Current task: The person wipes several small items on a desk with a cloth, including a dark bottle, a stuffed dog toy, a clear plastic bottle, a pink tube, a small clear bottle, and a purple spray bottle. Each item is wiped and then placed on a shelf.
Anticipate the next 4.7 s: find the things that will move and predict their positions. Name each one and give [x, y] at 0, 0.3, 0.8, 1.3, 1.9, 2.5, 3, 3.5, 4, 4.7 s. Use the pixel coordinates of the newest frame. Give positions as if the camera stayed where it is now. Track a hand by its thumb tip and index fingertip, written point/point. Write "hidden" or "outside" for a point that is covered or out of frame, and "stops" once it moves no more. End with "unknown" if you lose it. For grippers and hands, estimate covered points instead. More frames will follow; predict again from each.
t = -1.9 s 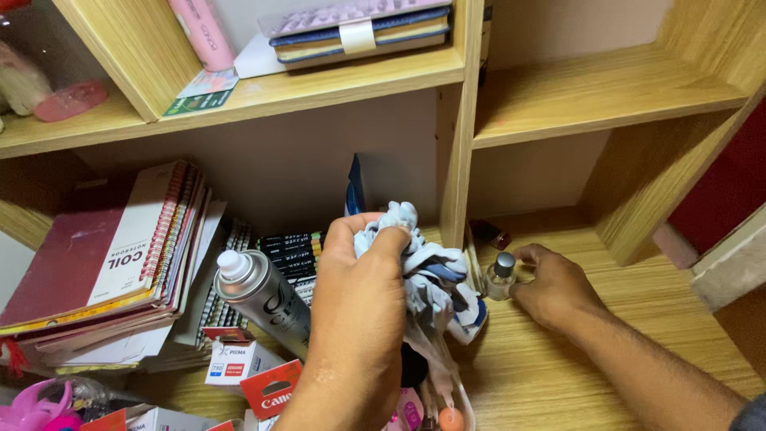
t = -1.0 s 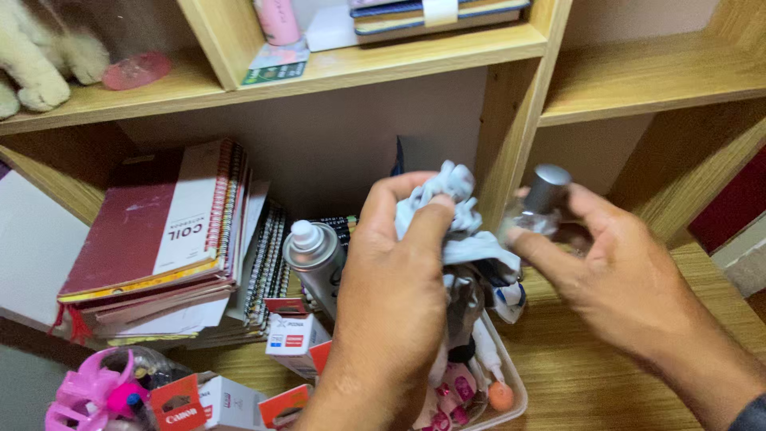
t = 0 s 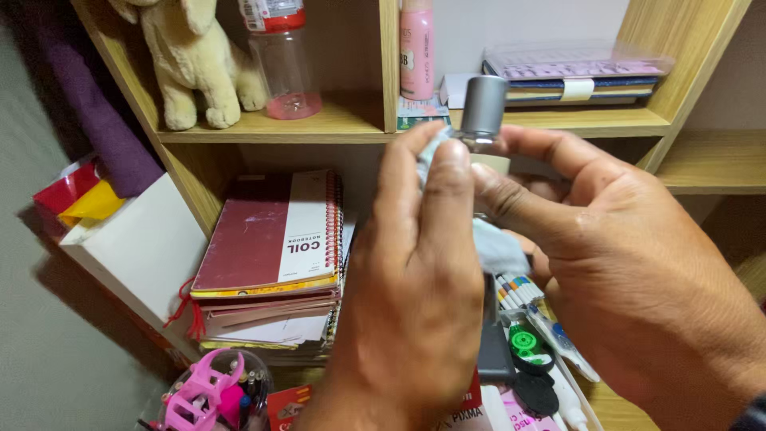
light blue-grey cloth: [485, 239] [472, 251] [481, 278] [454, 261] [433, 214] [464, 290] [482, 137] [484, 286] [480, 343] [408, 279]
clear glass perfume bottle with silver cap: [482, 150] [493, 154] [492, 158] [479, 148] [494, 166] [460, 178] [485, 81] [532, 160] [528, 195] [486, 194]
left hand: [444, 157]/[450, 139] [437, 140]/[461, 130] [463, 122]/[490, 156] [435, 93]/[446, 108] [468, 163]/[483, 187] [408, 134]/[448, 156] [492, 126]/[485, 135] [456, 123]/[481, 127] [472, 140]/[538, 179] [336, 170]/[365, 183]
right hand: [488, 174]/[474, 150] [468, 191]/[455, 173] [484, 207]/[492, 147] [475, 215]/[468, 132] [480, 217]/[494, 160] [484, 184]/[444, 169] [536, 169]/[480, 153] [581, 139]/[487, 148] [519, 181]/[490, 205] [550, 148]/[461, 179]

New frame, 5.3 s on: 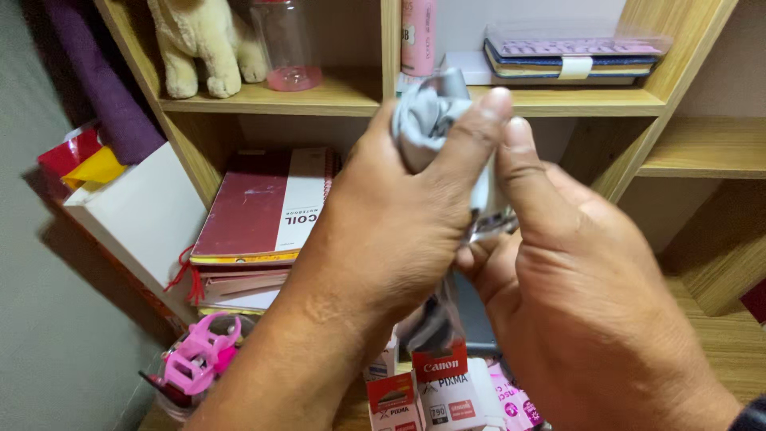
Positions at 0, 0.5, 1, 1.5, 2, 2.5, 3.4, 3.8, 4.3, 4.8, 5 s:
light blue-grey cloth: [429, 138] [424, 198] [401, 189] [396, 185] [424, 216] [415, 219] [402, 213] [413, 216] [421, 208] [415, 213] [423, 217]
clear glass perfume bottle with silver cap: [485, 198] [482, 204] [437, 183] [440, 174] [469, 192] [457, 193] [432, 187] [452, 192] [464, 182] [448, 183] [458, 186]
left hand: [490, 97]/[478, 125] [481, 125]/[480, 156] [432, 95]/[429, 129] [413, 88]/[416, 115] [446, 95]/[452, 120] [423, 90]/[433, 123] [382, 95]/[391, 122] [401, 80]/[416, 120] [422, 68]/[432, 107] [406, 94]/[414, 134] [416, 89]/[423, 114]
right hand: [527, 127]/[446, 156] [501, 165]/[447, 170] [474, 183]/[402, 199] [447, 203]/[421, 185] [512, 162]/[410, 209] [487, 166]/[402, 221] [460, 203]/[433, 205] [501, 167]/[415, 216] [519, 149]/[423, 207] [504, 170]/[460, 231] [517, 172]/[458, 228]

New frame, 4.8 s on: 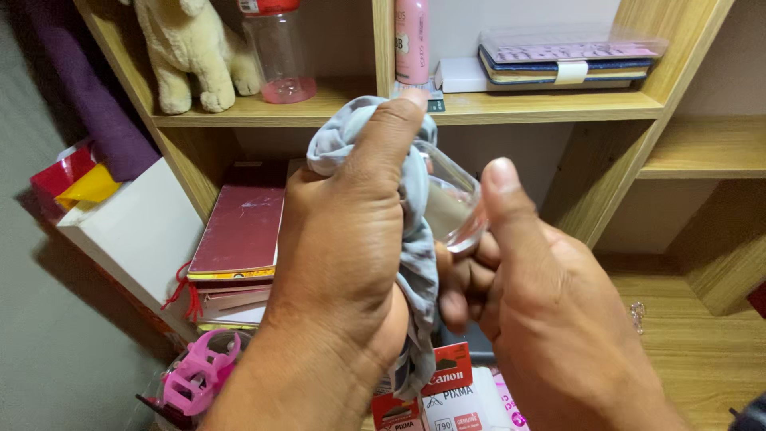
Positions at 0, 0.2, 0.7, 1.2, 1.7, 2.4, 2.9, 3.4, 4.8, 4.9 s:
light blue-grey cloth: [414, 227] [423, 232] [421, 231] [412, 230] [389, 214] [450, 203] [446, 181] [393, 173] [400, 303] [403, 309]
clear glass perfume bottle with silver cap: [448, 195] [457, 198] [462, 209] [452, 202] [427, 230] [443, 140] [467, 128] [462, 173] [426, 204] [433, 197]
left hand: [403, 110]/[412, 149] [413, 105]/[420, 129] [422, 85]/[430, 126] [409, 97]/[421, 130] [320, 117]/[390, 156] [417, 142]/[418, 161] [497, 142]/[461, 187] [412, 147]/[416, 169] [393, 198]/[417, 233] [401, 198]/[425, 246]
right hand: [503, 181]/[461, 242] [516, 183]/[459, 238] [508, 176]/[439, 234] [505, 167]/[431, 224] [425, 267]/[437, 227] [441, 246]/[425, 188] [461, 238]/[428, 205] [459, 210]/[428, 181] [420, 271]/[444, 182] [427, 262]/[446, 179]

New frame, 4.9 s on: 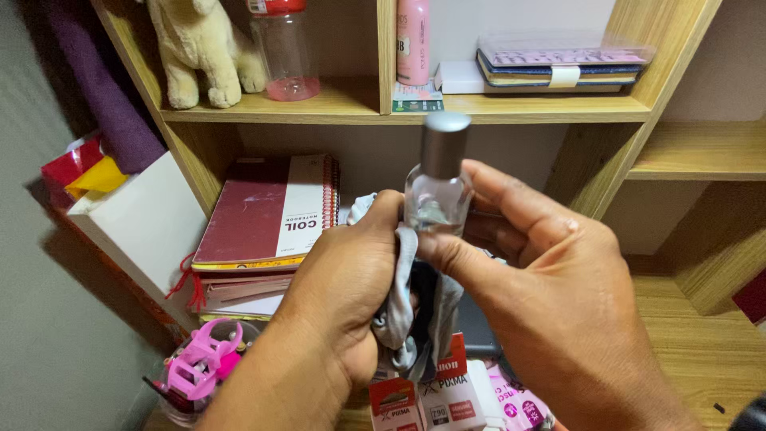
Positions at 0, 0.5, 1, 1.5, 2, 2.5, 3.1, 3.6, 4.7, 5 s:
light blue-grey cloth: [407, 293] [423, 189] [420, 259] [446, 240] [434, 234] [432, 255] [423, 133] [411, 131] [433, 277] [426, 279]
clear glass perfume bottle with silver cap: [438, 186] [467, 176] [450, 187] [498, 162] [476, 150] [447, 157] [472, 154] [464, 191] [453, 156] [432, 157]
left hand: [407, 188]/[429, 234] [394, 112]/[417, 152] [406, 186]/[438, 207] [490, 176]/[500, 194] [449, 151]/[469, 177] [395, 127]/[421, 144] [456, 103]/[446, 127] [451, 101]/[443, 88] [416, 108]/[462, 171] [386, 150]/[434, 167]
right hand: [432, 245]/[450, 170] [455, 233]/[457, 192] [449, 243]/[457, 168] [475, 222]/[488, 192] [475, 198]/[492, 157] [446, 216]/[450, 136] [462, 211]/[466, 119] [450, 239]/[448, 148] [443, 210]/[448, 136] [423, 215]/[430, 124]

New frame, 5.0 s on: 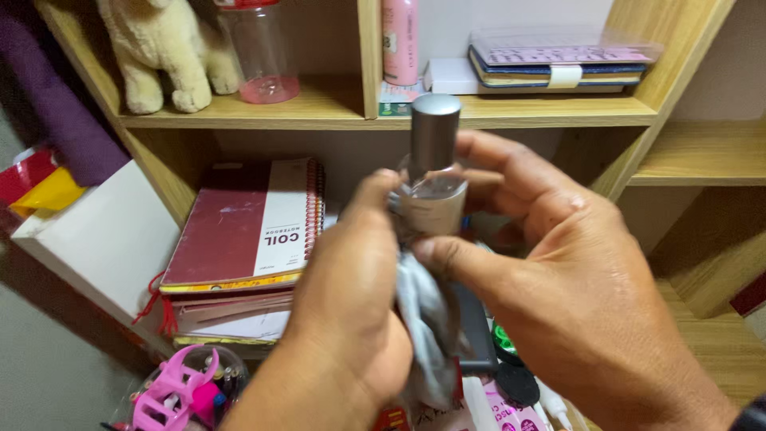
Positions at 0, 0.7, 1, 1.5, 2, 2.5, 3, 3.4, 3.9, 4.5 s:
light blue-grey cloth: [425, 311] [424, 340] [335, 207] [331, 166] [483, 191] [454, 201] [460, 247] [446, 251] [473, 251] [455, 273]
clear glass perfume bottle with silver cap: [433, 180] [442, 180] [435, 219] [411, 279] [451, 220] [496, 152] [464, 163] [485, 176] [475, 175] [479, 170]
left hand: [380, 166]/[434, 184] [391, 182]/[428, 210] [251, 130]/[309, 128] [205, 75]/[252, 73] [521, 200]/[483, 181] [433, 182]/[448, 197] [488, 191]/[488, 201] [447, 162]/[469, 219] [443, 143]/[465, 185] [420, 201]/[452, 226]
right hand: [424, 248]/[431, 140] [437, 255]/[447, 144] [424, 289]/[430, 184] [400, 319]/[409, 242] [484, 261]/[473, 196] [476, 252]/[463, 193] [468, 258]/[468, 190] [483, 254]/[484, 168] [475, 257]/[471, 159] [459, 233]/[480, 134]

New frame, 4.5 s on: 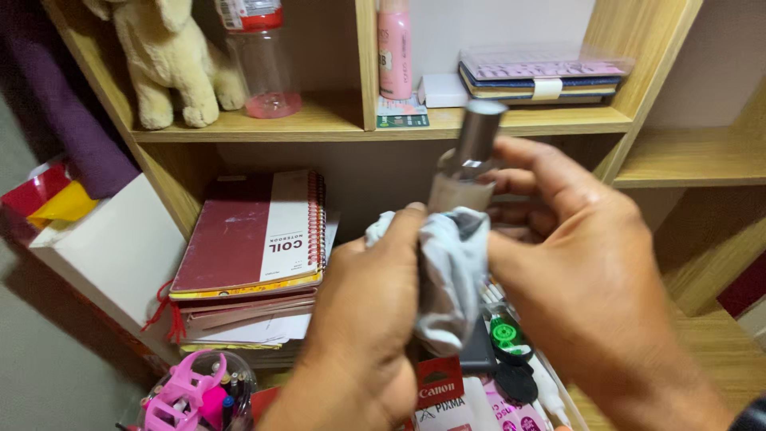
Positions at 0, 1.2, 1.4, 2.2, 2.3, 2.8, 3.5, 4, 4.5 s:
light blue-grey cloth: [449, 269] [393, 214] [389, 215] [397, 241] [415, 246] [544, 278] [566, 280] [571, 274] [578, 287]
clear glass perfume bottle with silver cap: [467, 174] [413, 76] [406, 72] stops
left hand: [414, 203]/[444, 226] [342, 153]/[375, 173] [343, 153]/[373, 176] [355, 167]/[387, 193] [379, 173]/[406, 198] [526, 221]/[521, 230] [537, 232]/[547, 240] [543, 228]/[556, 239] [550, 244]/[563, 257]
right hand: [450, 229]/[467, 141] [404, 112]/[437, 78] [404, 102]/[428, 93] [452, 163]/[466, 145] [476, 198]/[493, 180] [596, 309]/[619, 319] [571, 297]/[575, 270] [564, 296]/[558, 287] [581, 308]/[585, 302]

